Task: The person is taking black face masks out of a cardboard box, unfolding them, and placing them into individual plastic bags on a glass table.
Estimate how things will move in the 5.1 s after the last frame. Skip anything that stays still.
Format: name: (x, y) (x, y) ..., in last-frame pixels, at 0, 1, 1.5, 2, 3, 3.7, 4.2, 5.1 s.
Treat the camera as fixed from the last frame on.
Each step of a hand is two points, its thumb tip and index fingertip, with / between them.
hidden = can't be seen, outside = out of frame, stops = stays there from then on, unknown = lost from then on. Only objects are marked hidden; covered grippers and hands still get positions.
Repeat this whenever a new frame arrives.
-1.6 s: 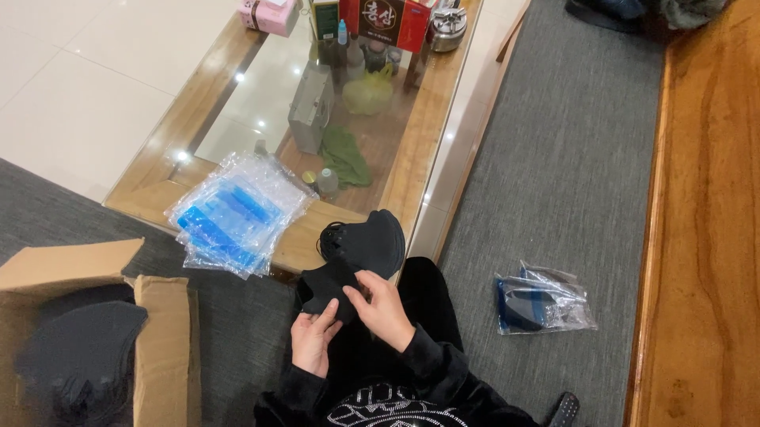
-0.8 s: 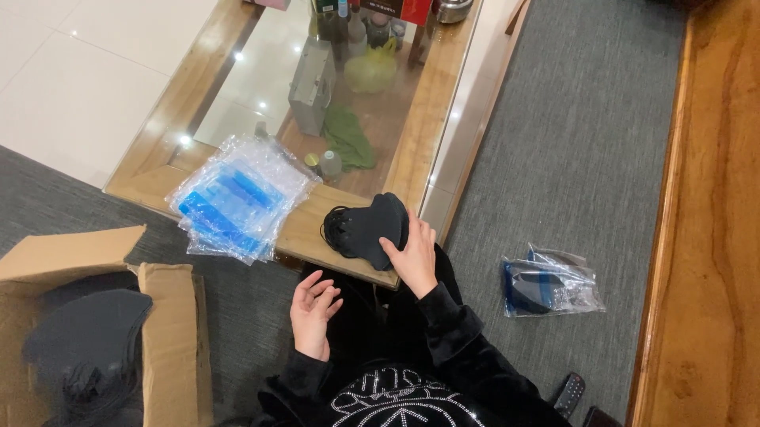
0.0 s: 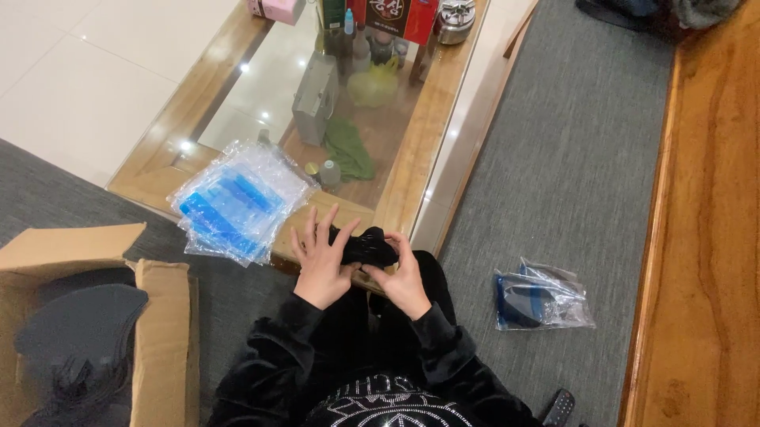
left hand: (358, 262)/(356, 219) (354, 273)/(358, 235) (350, 275)/(365, 240) (349, 278)/(362, 234) (347, 278)/(366, 236) (329, 232)/(336, 222) (327, 241)/(351, 237) (271, 222)/(266, 216)
right hand: (362, 269)/(382, 236) (372, 273)/(372, 250) (376, 271)/(372, 248) (375, 271)/(372, 243) (372, 273)/(373, 248) (367, 259)/(368, 243) (365, 257)/(369, 240) (374, 254)/(377, 242)

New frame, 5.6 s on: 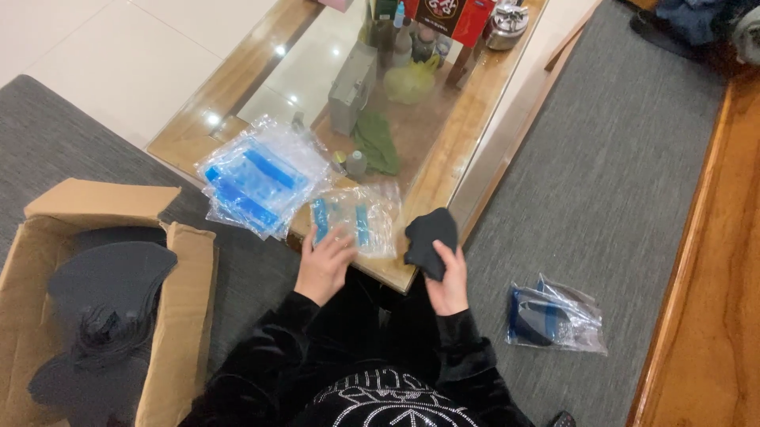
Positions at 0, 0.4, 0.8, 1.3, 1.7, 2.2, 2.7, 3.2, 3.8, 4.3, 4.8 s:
stack of black face masks: (430, 242) (415, 252) (413, 255) (411, 248) (399, 256) (402, 238) (385, 266) (391, 249) (400, 255) (409, 252) (513, 313)
clear plastic bag with blue print: (354, 221) (359, 228) (361, 221) (382, 221) (388, 236) (396, 239) (383, 266) (396, 251) (400, 255) (410, 253) (518, 313)
left hand: (349, 255)/(356, 250) (388, 252)/(382, 242) (378, 243)/(381, 242) (400, 263)/(403, 259) (385, 254)/(361, 230) (393, 267)/(388, 253) (373, 266)/(373, 246) (370, 252)/(368, 229) (389, 267)/(388, 237) (397, 262)/(383, 229) (336, 273)/(338, 257)
right hand: (434, 241)/(443, 231) (417, 250)/(424, 245) (413, 253)/(419, 248) (410, 243)/(415, 237) (408, 244)/(409, 242) (408, 249)/(415, 224) (395, 260)/(399, 240) (393, 261)/(406, 238) (389, 274)/(405, 240) (406, 261)/(416, 242) (524, 311)/(541, 309)

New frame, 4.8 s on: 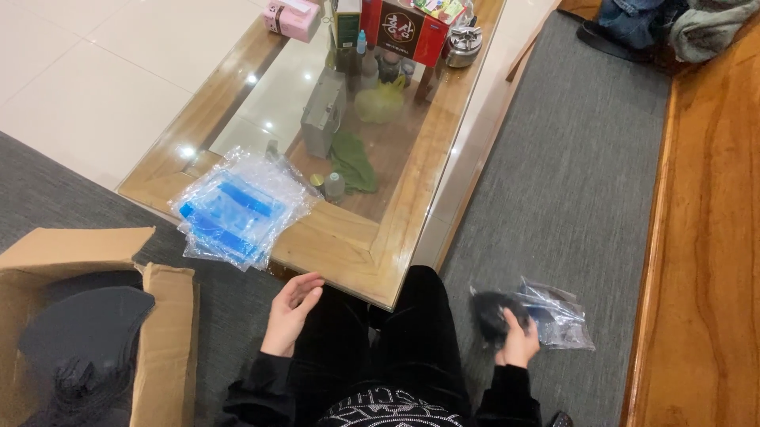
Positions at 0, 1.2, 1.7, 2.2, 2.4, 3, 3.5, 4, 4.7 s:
stack of black face masks: (498, 316) (513, 327) stops
clear plastic bag with blue print: (502, 316) (528, 327) stops
stack of black face masks: (85, 326) (86, 319) (81, 321) (80, 317) (79, 318) (180, 269) (373, 277) (367, 271) (365, 276)
left hand: (319, 293)/(319, 276) (90, 336)/(31, 334) (61, 318)/(0, 336) (67, 313)/outside (67, 314)/outside (181, 284)/(155, 265) (371, 287)/(374, 256) (354, 284)/(367, 251) (358, 288)/(372, 256)
right hand: (508, 312)/(525, 309) (422, 298)/(422, 289) (413, 300)/(411, 293) (413, 300)/(410, 295) (413, 301)/(410, 296) (414, 287)/(416, 275) (379, 291)/(381, 267) (371, 287)/(374, 260) (371, 287)/(370, 265)

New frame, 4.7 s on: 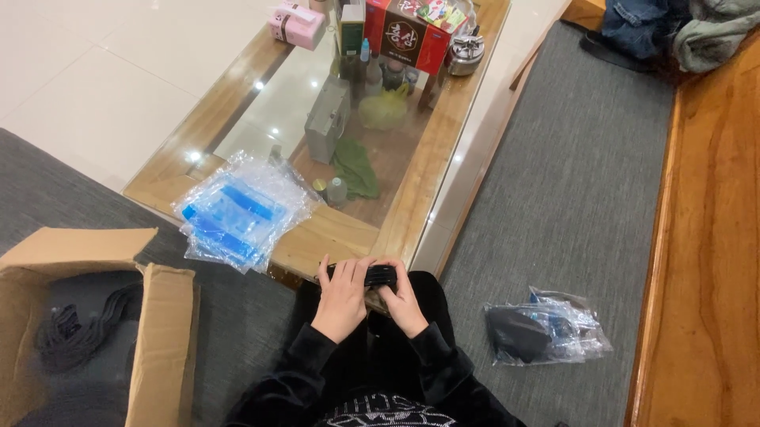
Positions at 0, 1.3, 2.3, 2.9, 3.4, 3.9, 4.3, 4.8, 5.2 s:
stack of black face masks: (366, 276) (346, 258) (324, 267) (329, 265) (336, 264) stops
black face mask: hidden hidden (372, 252) (385, 248) (387, 244) stops
left hand: (359, 289)/(373, 256) (359, 275)/(343, 259) (344, 274)/(336, 267) (347, 271)/(337, 265) (354, 275)/(330, 265) (354, 277)/(332, 264) (355, 278)/(334, 264) (354, 277)/(330, 266) (352, 277)/(328, 266)
right hand: (372, 287)/(371, 265) (378, 266)/(384, 240) (386, 264)/(391, 261) (396, 262)/(410, 259) (400, 258)/(404, 251) (400, 260)/(404, 252) (375, 264)/(370, 249) (363, 278)/(370, 254) (363, 281)/(370, 257)

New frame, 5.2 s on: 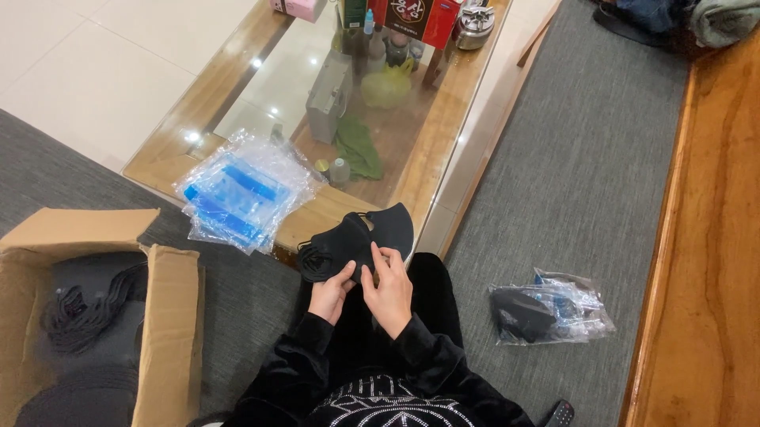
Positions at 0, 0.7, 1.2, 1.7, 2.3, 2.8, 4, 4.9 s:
stack of black face masks: (338, 250) (338, 250) (315, 248) (334, 250) (334, 252) (333, 248) (333, 246) (312, 248)
left hand: (355, 263)/(330, 252) (358, 265)/(339, 251) (332, 256)/(324, 254) (354, 258)/(332, 246) (354, 263)/(331, 250) (352, 255)/(329, 245) (356, 264)/(342, 251) (330, 256)/(321, 249)
right hand: (366, 267)/(373, 243) (365, 266)/(365, 260) (400, 242)/(401, 239) (401, 246)/(416, 233) (399, 245)/(405, 232) (398, 246)/(405, 232) (360, 261)/(365, 253) (399, 242)/(408, 238)

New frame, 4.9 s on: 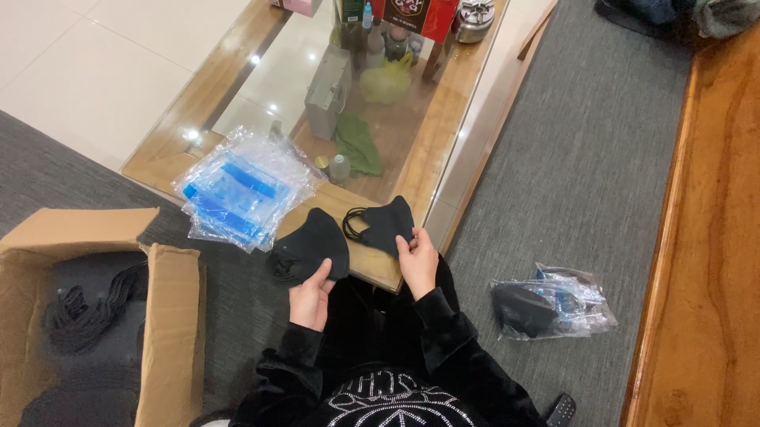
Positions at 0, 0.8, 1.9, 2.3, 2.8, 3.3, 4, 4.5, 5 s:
stack of black face masks: (311, 248) (328, 248) (334, 246) (332, 247) (331, 255) (308, 250) (321, 251) (324, 251) (332, 250)
left hand: (330, 255)/(321, 248) (346, 258)/(334, 250) (353, 265)/(335, 251) (351, 263)/(330, 248) (355, 270)/(337, 254) (329, 257)/(314, 251) (344, 260)/(322, 251) (343, 259)/(324, 249) (350, 267)/(327, 254)
right hand: (399, 240)/(408, 236) (393, 243)/(405, 227) (371, 248)/(371, 222) (365, 256)/(364, 240) (366, 263)/(366, 258) (400, 241)/(401, 241) (394, 248)/(403, 233) (394, 247)/(402, 232) (395, 245)/(400, 226)

